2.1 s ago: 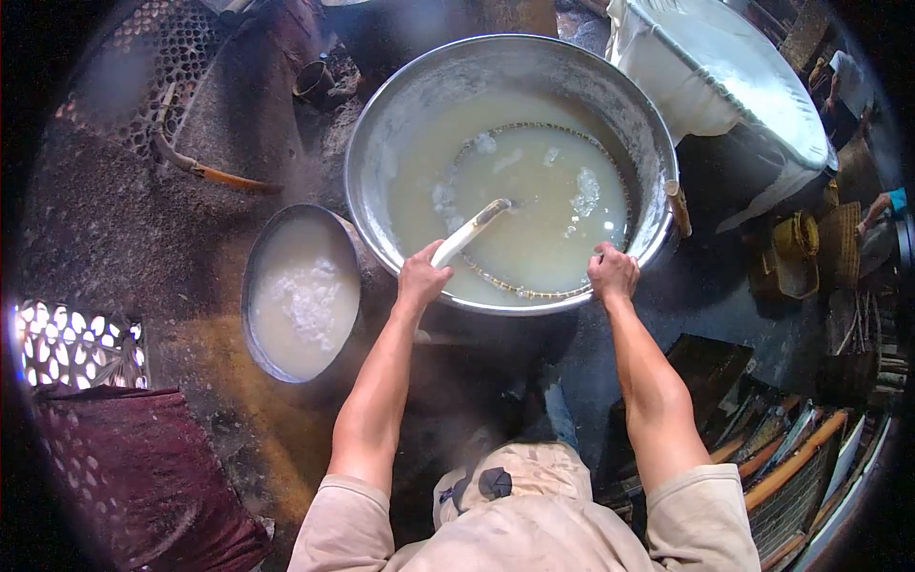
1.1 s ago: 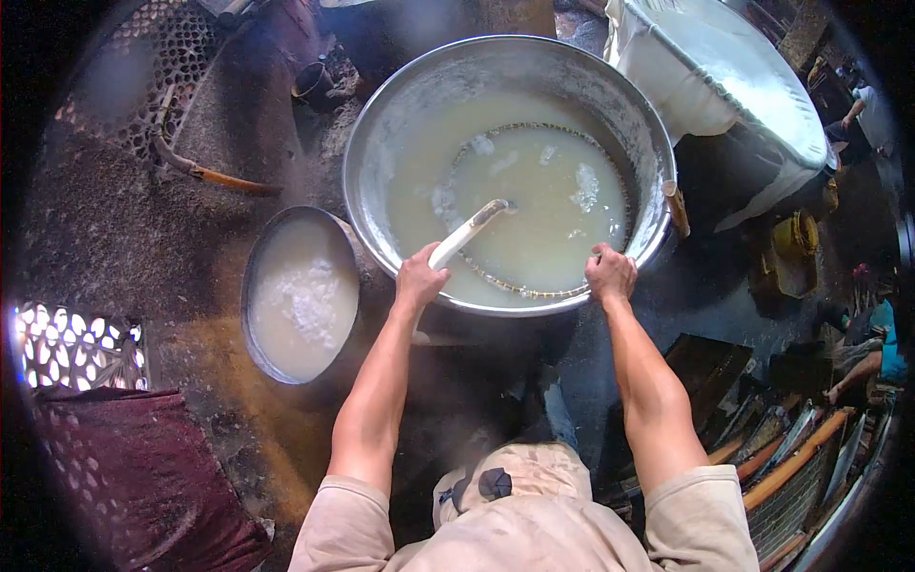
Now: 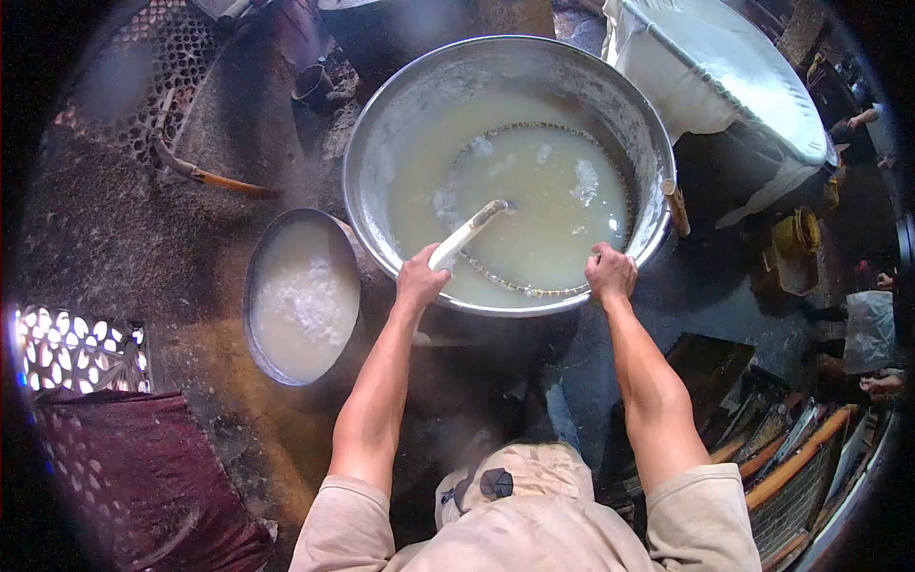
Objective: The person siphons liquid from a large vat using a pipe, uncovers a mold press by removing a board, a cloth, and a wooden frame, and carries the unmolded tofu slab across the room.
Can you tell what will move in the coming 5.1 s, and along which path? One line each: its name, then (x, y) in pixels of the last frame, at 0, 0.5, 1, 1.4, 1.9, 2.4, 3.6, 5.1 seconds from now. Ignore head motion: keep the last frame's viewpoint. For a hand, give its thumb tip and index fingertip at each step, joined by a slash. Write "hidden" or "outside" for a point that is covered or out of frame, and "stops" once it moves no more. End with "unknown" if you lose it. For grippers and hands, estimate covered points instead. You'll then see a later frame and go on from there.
white siphon pipe: (463, 235) (462, 235) (461, 235) (460, 237) (458, 237) (458, 239) (541, 260) (569, 258)

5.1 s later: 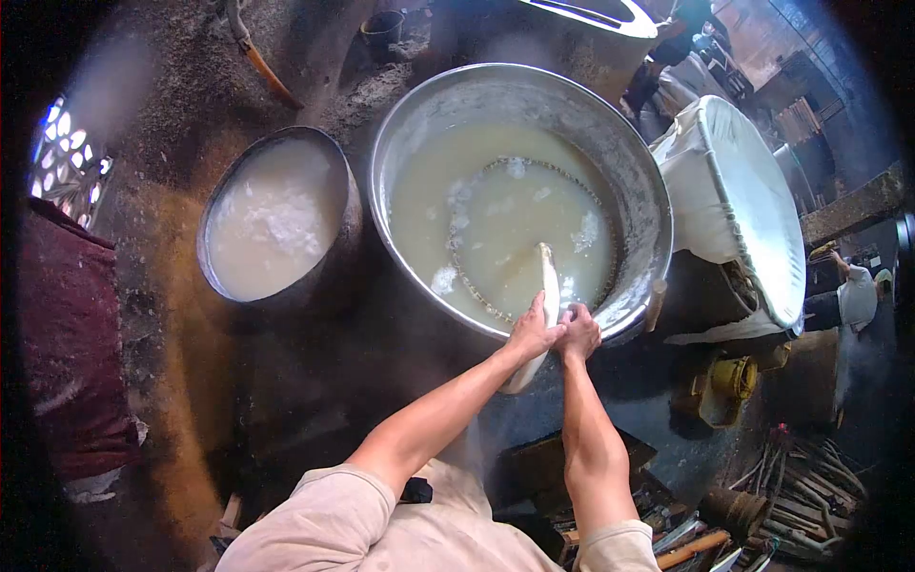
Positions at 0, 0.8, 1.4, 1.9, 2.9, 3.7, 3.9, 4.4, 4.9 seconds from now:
white siphon pipe: (550, 305) (551, 301) (551, 301) (550, 326) hidden hidden hidden hidden hidden
white cloth: hidden hidden hidden hidden outside outside outside outside (361, 563)
left hand: (564, 328)/(536, 289) (564, 326)/(535, 289) (563, 326)/(535, 290) (520, 330)/(498, 303) (374, 548)/(368, 543) (318, 521)/(322, 514) (323, 552)/(325, 546) outside (402, 543)/(407, 542)
right hand: (569, 313)/(571, 308) (568, 313)/(571, 308) (569, 313)/(570, 309) (570, 312)/(570, 306) (298, 490)/(296, 490) (331, 518)/(327, 509) (325, 527)/(323, 519) (337, 504)/(351, 507) (382, 526)/(378, 531)

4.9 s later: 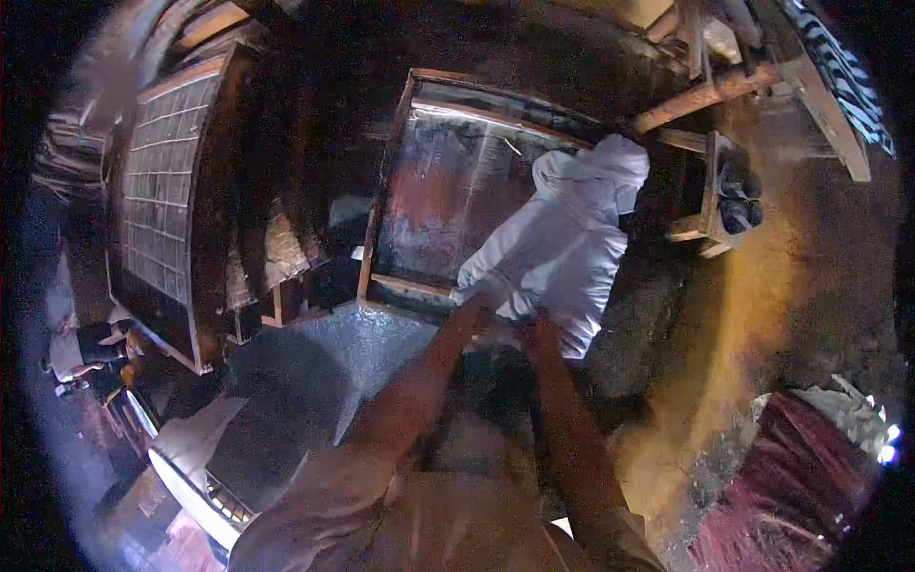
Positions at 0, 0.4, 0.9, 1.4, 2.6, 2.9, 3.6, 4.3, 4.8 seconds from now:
white cloth: (560, 246) (558, 250) (556, 280) (645, 327) (133, 211) (164, 247) (164, 247) (164, 247) hidden
worn dark press board with wooden battens: (472, 207) (472, 207) (472, 207) (472, 207) hidden hidden (492, 250) (326, 230) (153, 220)
left hand: (488, 312)/(482, 300) (487, 310)/(478, 296) (476, 347)/(464, 328) (669, 467)/(691, 430) (86, 381)/(87, 372) unknown
right hand: (514, 328)/(522, 310) (522, 318)/(537, 309) (520, 362)/(531, 348) (583, 416)/(605, 397) (100, 336)/(80, 317) (105, 403)/(94, 377) (566, 369)/(569, 367) (498, 328)/(504, 316) (188, 235)/(205, 216)

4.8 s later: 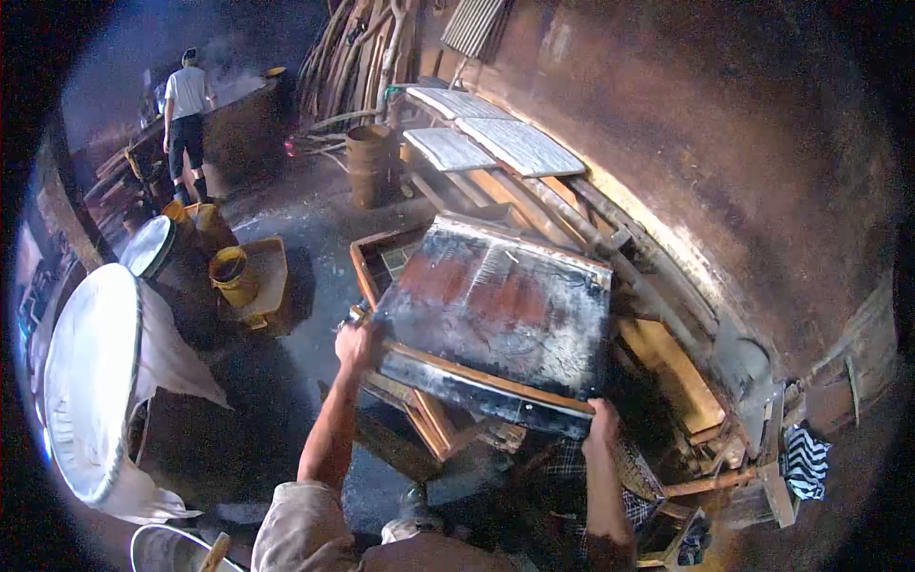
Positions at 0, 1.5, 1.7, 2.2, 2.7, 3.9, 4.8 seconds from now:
worn dark press board with wooden battens: (493, 317) (523, 347) (523, 347) (523, 347) (523, 347) (523, 347) hidden
woven bamboo mat: (622, 460) (622, 460) (622, 460) (622, 460) (579, 496) (485, 298) (479, 306)
dark plaid cloth: (593, 479) (572, 481) (573, 463) (591, 523) (626, 552) (625, 510) (581, 496)
left hand: (372, 326)/(366, 328) (547, 500)/(548, 491) (537, 476)/(536, 474) (531, 493)/(528, 479) (521, 482)/(513, 472) (368, 265)/(358, 245) (520, 477)/(526, 463)
right hand: (588, 402)/(589, 401) (576, 466)/(595, 456) (593, 438)/(596, 434) (590, 509)/(604, 491) (640, 567)/(647, 566) (560, 428)/(562, 414) outside/(599, 561)

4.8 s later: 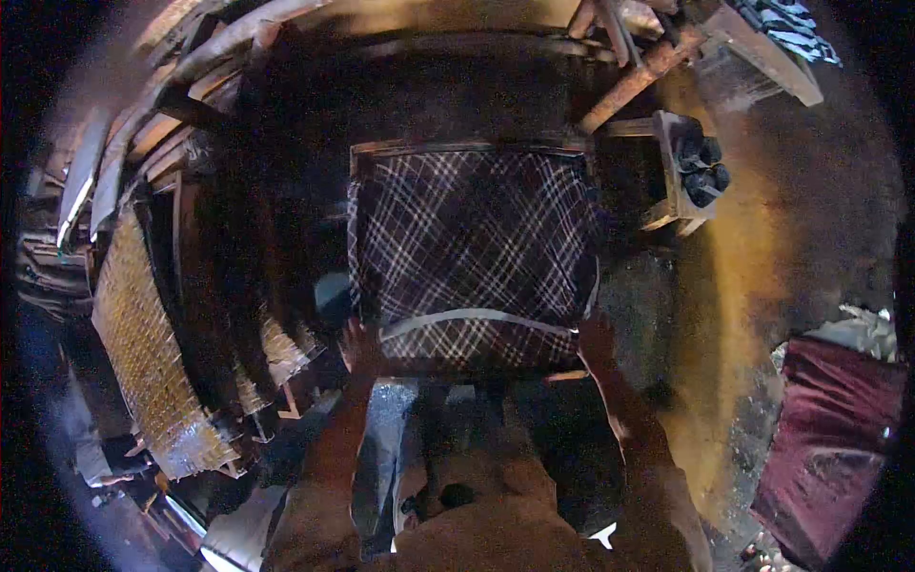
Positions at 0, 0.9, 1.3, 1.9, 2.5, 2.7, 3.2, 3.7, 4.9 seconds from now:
dark plaid cloth: (475, 257) (481, 184) (474, 248) (484, 282) (474, 413) (476, 423) (474, 374) stops
left hand: (375, 338)/(362, 321) (310, 48)/(311, 34) (370, 174)/(362, 150) (389, 319)/(395, 295) (371, 452)/(371, 449) (374, 475)/(374, 471) (335, 283)/(335, 283) (342, 185)/(332, 184) (310, 404)/(309, 395)
right hand: (580, 336)/(580, 314) (621, 109)/(624, 92) (585, 161)/(585, 135) (558, 232)/(558, 202) (587, 450)/(592, 438) (573, 477)/(580, 468) (604, 277)/(603, 270) (608, 197)/(604, 194) (546, 416)/(552, 401)

